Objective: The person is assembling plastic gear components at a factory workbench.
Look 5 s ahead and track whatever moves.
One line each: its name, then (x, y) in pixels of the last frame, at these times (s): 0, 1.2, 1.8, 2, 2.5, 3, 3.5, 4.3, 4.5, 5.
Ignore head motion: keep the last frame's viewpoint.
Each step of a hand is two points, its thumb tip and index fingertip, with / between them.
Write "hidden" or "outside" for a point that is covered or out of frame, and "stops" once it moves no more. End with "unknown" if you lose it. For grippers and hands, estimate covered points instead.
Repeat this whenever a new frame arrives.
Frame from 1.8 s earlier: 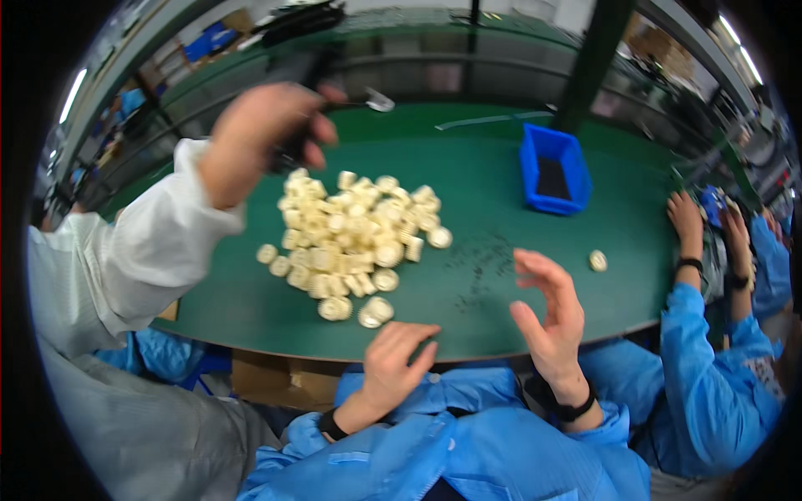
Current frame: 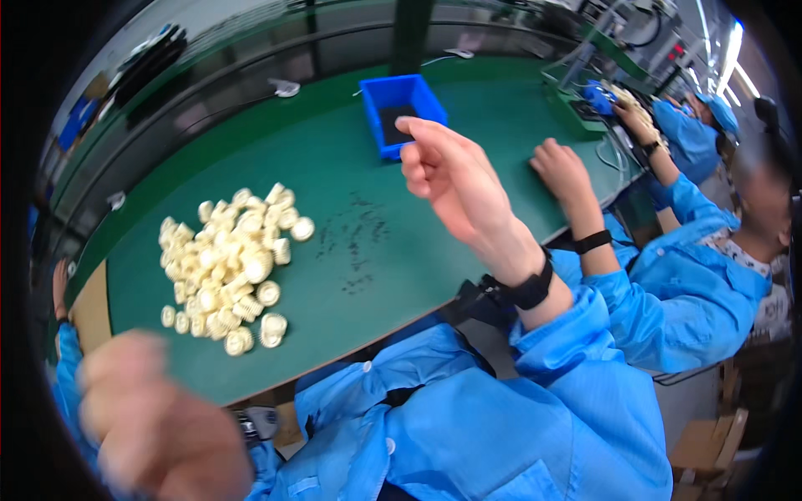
left hand: (220, 494)/(127, 401) (464, 307)/(451, 270) (462, 321)/(487, 278) (459, 322)/(489, 278) (464, 349)/(476, 304) (454, 344)/(452, 315) (468, 360)/(460, 285) (422, 307)/(395, 287) (428, 311)/(408, 292) (468, 371)/(468, 356)
right hand: (412, 130)/(396, 131) (348, 144)/(335, 139) (286, 242)/(308, 273) (273, 326)/(282, 347) (297, 303)/(298, 310) (329, 257)/(333, 258) (279, 256)/(281, 255) (313, 181)/(318, 180) (304, 183)/(306, 183) (322, 160)/(328, 158)

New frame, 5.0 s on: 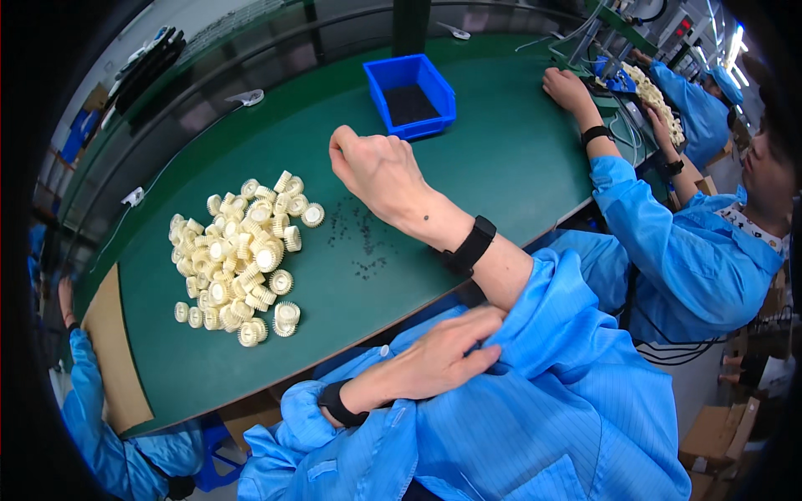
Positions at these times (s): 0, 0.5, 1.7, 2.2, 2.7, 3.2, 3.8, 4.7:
cream plastic gear: (287, 313) (287, 313) (290, 318) (324, 322) (389, 307) (372, 295) stops
left hand: (498, 350)/(497, 335) (465, 323)/(465, 284) (287, 332)/(266, 313) (324, 330)/(300, 304) (384, 321)/(366, 284) (353, 304)/(353, 278) (351, 299)/(351, 278) (348, 297)/(351, 276)
right hand: (337, 151)/(343, 149) (339, 139)/(342, 143) (431, 256)/(424, 256) (413, 254)/(415, 251) (390, 298)/(387, 291) (387, 289)/(385, 285) (365, 288)/(365, 282) (370, 288)/(366, 279)

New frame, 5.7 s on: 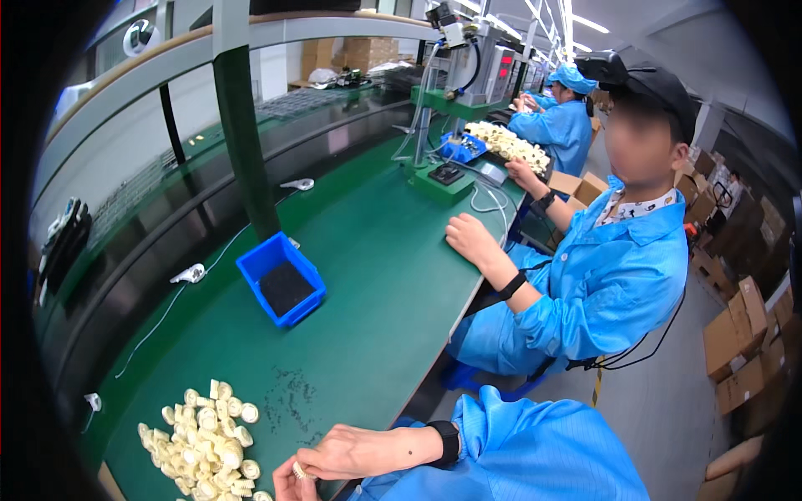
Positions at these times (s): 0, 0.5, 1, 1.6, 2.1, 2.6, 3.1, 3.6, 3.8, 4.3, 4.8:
cream plastic gear: (299, 470) (294, 472) (293, 473) (294, 467) (302, 458) (306, 456) (349, 344) (341, 344) (341, 344) (341, 344) hidden
cream plastic gear: (244, 472) (244, 472) (244, 472) (244, 472) (244, 472) (244, 472) (244, 472) (254, 469) (271, 473) (314, 465) (311, 464)
left hand: (302, 472)/(297, 459) (298, 474)/(286, 462) (294, 475)/(281, 462) (291, 473)/(280, 452) (315, 463)/(299, 438) (315, 456)/(303, 440) (267, 483)/(244, 467) (265, 482)/(249, 470) (283, 482)/(266, 470) (330, 473)/(312, 453) (327, 469)/(304, 449)
right hand: (311, 473)/(315, 462) (300, 472)/(305, 465) (297, 475)/(303, 469) (302, 473)/(293, 454) (319, 454)/(310, 436) (321, 452)/(315, 438) (356, 335)/(360, 328) (335, 413)/(334, 410) (342, 411)/(336, 411) (327, 445)/(324, 440) (328, 454)/(325, 450)

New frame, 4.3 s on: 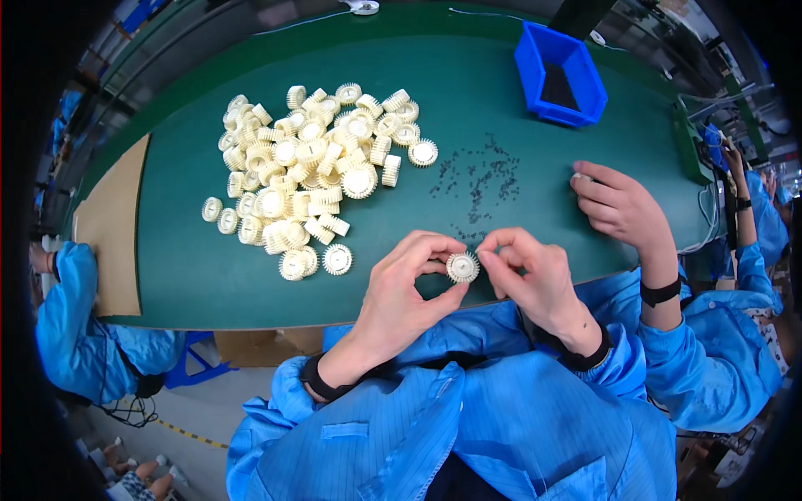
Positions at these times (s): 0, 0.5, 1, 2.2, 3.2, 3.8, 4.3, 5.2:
cream plastic gear: (462, 267) (460, 263) (462, 263) (453, 259) (481, 282) (591, 200) (598, 190) hidden
cream plastic gear: (337, 259) (337, 259) (337, 259) (337, 259) (337, 259) (348, 260) (358, 261) (466, 270)
left hand: (459, 285)/(463, 251) (465, 279)/(459, 241) (465, 279)/(459, 243) (453, 270)/(449, 236) (467, 286)/(470, 256) (374, 263)/(371, 245) (356, 273)/(349, 243) (460, 278)/(465, 243)
right hand: (485, 256)/(487, 248) (476, 264)/(475, 258) (476, 262)/(473, 260) (467, 265)/(476, 239) (490, 280)/(486, 265) (594, 200)/(595, 193) (508, 251)/(512, 239) (500, 250)/(489, 260)

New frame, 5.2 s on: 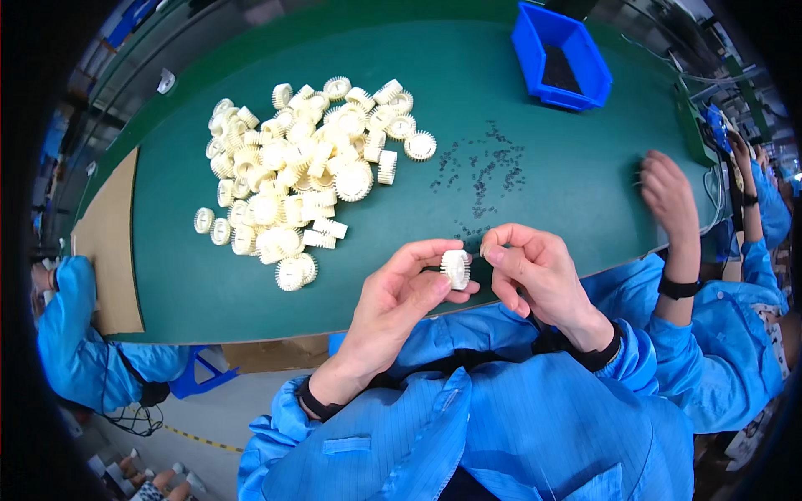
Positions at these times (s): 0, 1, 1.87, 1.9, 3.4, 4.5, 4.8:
cream plastic gear: (456, 269) (457, 271) (461, 272) (462, 272) (571, 188) (605, 165) hidden
cream plastic gear: (353, 180) (353, 180) (353, 180) (353, 180) hidden (463, 247) (461, 247)
left hand: (449, 278)/(455, 242) (461, 290)/(453, 244) (466, 289)/(464, 243) (465, 289)/(464, 244) (380, 232)/(377, 177) (455, 259)/(459, 226) (453, 257)/(455, 224)
right hand: (491, 248)/(480, 258) (475, 263)/(470, 261) (475, 267)/(473, 267) (475, 268)/(473, 268) (575, 189)/(579, 180) (523, 191)/(529, 187) (484, 242)/(485, 236)

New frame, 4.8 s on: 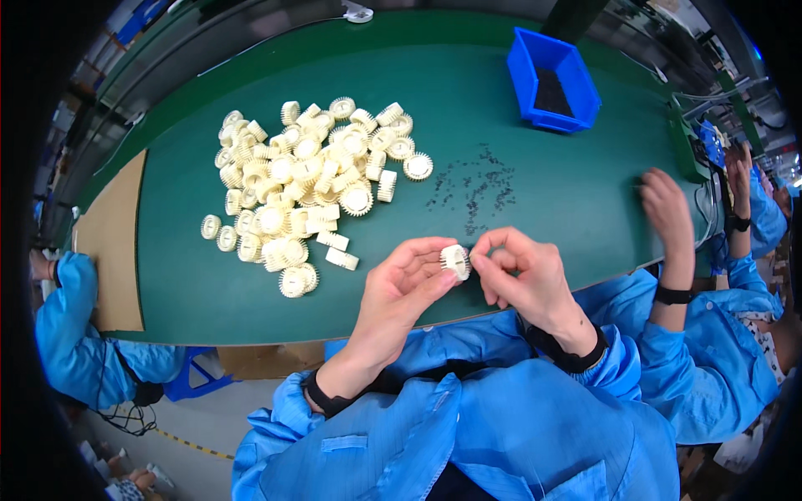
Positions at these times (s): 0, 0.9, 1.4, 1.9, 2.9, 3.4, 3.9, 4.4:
cream plastic gear: (456, 262) (456, 259) (447, 258) (446, 267) (597, 197) (597, 197) (597, 197) hidden
cream plastic gear: (341, 259) (341, 259) (341, 259) (341, 259) (385, 260) (434, 263) (450, 258) (454, 260)
left hand: (449, 271)/(452, 240) (455, 273)/(449, 239) (450, 276)/(451, 230) (445, 273)/(449, 242) (379, 281)/(375, 240) (433, 277)/(434, 237) (448, 270)/(448, 235) (449, 272)/(449, 237)
right hand: (479, 258)/(480, 252) (473, 256)/(467, 255) (460, 269)/(467, 256) (458, 273)/(469, 249) (497, 255)/(501, 250) (493, 245)/(496, 240) (483, 234)/(483, 233) (475, 248)/(474, 243)

